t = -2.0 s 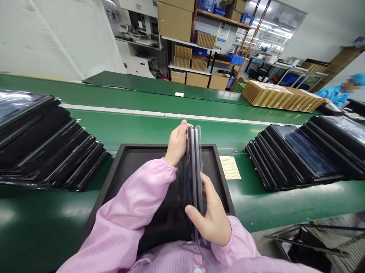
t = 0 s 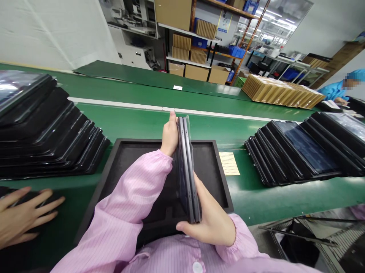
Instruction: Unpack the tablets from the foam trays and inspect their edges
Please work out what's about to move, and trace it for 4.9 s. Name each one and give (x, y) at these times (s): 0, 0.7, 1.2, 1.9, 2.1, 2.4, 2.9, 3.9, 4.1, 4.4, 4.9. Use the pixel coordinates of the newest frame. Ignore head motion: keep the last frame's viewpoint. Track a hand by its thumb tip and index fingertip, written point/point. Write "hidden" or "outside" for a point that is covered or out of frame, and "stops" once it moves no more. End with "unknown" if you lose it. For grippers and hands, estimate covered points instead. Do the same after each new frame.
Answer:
pair of dark tablets with protective film: (188, 169) (189, 179) (193, 184) (194, 182) (195, 184) (194, 182) (191, 155) (192, 174) (193, 175) (196, 185) (200, 195)
left hand: (172, 105)/(182, 128) (184, 106)/(191, 130) (192, 110)/(195, 134) (186, 116)/(194, 134) (185, 120)/(193, 128) unknown
right hand: (177, 227)/(185, 168) (186, 219)/(190, 186) (186, 213)/(191, 196) (196, 209)/(201, 197) (195, 201)/(197, 195) (196, 199)/(198, 193) (179, 185)/(188, 186) (197, 223)/(208, 214) (195, 215)/(209, 217) (198, 221)/(215, 225) (204, 213)/(221, 231)

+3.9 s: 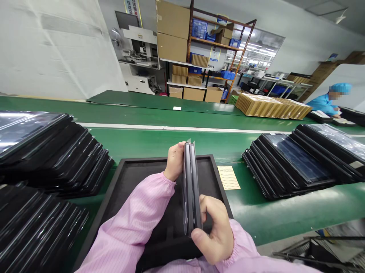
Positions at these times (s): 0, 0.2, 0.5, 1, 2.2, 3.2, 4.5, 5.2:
pair of dark tablets with protective film: (190, 187) (191, 188) (194, 197) (198, 207) (197, 207) (197, 199) (199, 197) (204, 194)
left hand: (182, 139)/(189, 153) (182, 141)/(190, 154) (186, 146)/(194, 158) (190, 155)/(200, 162) (204, 169)/(210, 154) (184, 155)/(202, 154) (193, 164)/(190, 155) (202, 158)/(201, 147)
right hand: (194, 230)/(206, 225) (194, 225)/(207, 228) (196, 230)/(213, 235) (202, 223)/(219, 242) (200, 220)/(220, 230) (197, 232)/(214, 225) (208, 221)/(212, 209) (217, 223)/(216, 209)

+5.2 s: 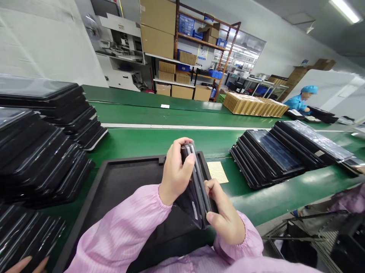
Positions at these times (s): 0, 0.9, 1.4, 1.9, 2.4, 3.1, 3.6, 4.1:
pair of dark tablets with protective film: (193, 188) (198, 177) (195, 178) (196, 179) (198, 179) (203, 172) (204, 175) (204, 171)
left hand: (190, 153)/(189, 143) (199, 150)/(196, 145) unknown
right hand: (205, 214)/(205, 201) (213, 182)/(201, 176) (191, 185)/(197, 177) (203, 181)/(190, 164) (211, 174)/(194, 167) (221, 171)/(206, 166) (221, 180)/(204, 188) unknown

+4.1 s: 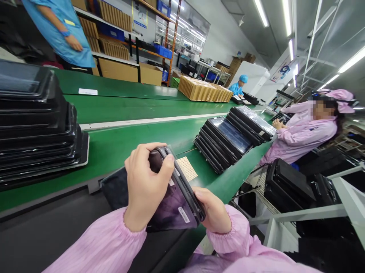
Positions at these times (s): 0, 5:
pair of dark tablets with protective film: (168, 193) (161, 189)
left hand: (166, 156)/(165, 150) (142, 150)/(143, 147)

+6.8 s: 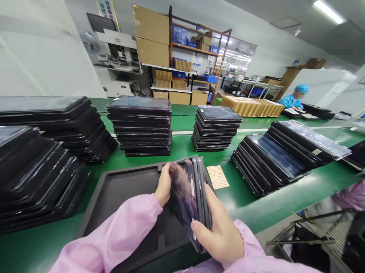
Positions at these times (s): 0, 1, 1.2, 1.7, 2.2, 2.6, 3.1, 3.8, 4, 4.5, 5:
pair of dark tablets with protective film: (192, 201) (168, 193) (170, 195) (174, 196) (174, 185) (172, 182) (173, 179) (173, 181) (174, 182) (176, 194) (179, 199)
left hand: (171, 159)/(176, 164) (163, 148)/(166, 141) (165, 150)/(169, 142) (169, 152)/(173, 142) (164, 144)/(167, 139) (163, 143)/(164, 139) (163, 142)/(164, 139) (163, 142)/(164, 139) (164, 144)/(165, 139) (173, 154)/(175, 144) (180, 165)/(183, 150)
right hand: (192, 221)/(187, 177) (174, 242)/(172, 194) (177, 218)/(172, 192) (180, 202)/(173, 182) (182, 199)/(174, 181) (180, 206)/(177, 181) (169, 224)/(178, 178) (180, 240)/(178, 182) (188, 206)/(179, 186) (179, 210)/(177, 178) (189, 194)/(187, 167)

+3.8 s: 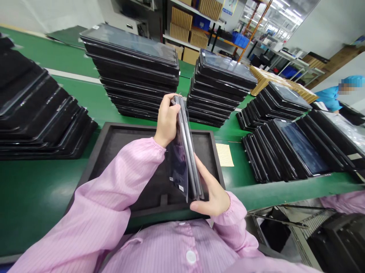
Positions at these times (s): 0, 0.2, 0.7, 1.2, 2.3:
pair of dark tablets with protective film: (185, 150) (185, 151) (189, 165) (194, 172) (201, 192)
left hand: (178, 102)/(180, 98) (179, 105)/(182, 99) (192, 119)/(196, 106) (205, 133)/(207, 116) (215, 172)/(218, 135)
right hand: (187, 209)/(190, 152) (200, 179)/(191, 156) (188, 181)/(192, 148) (206, 169)/(207, 138) (209, 165)/(220, 131)

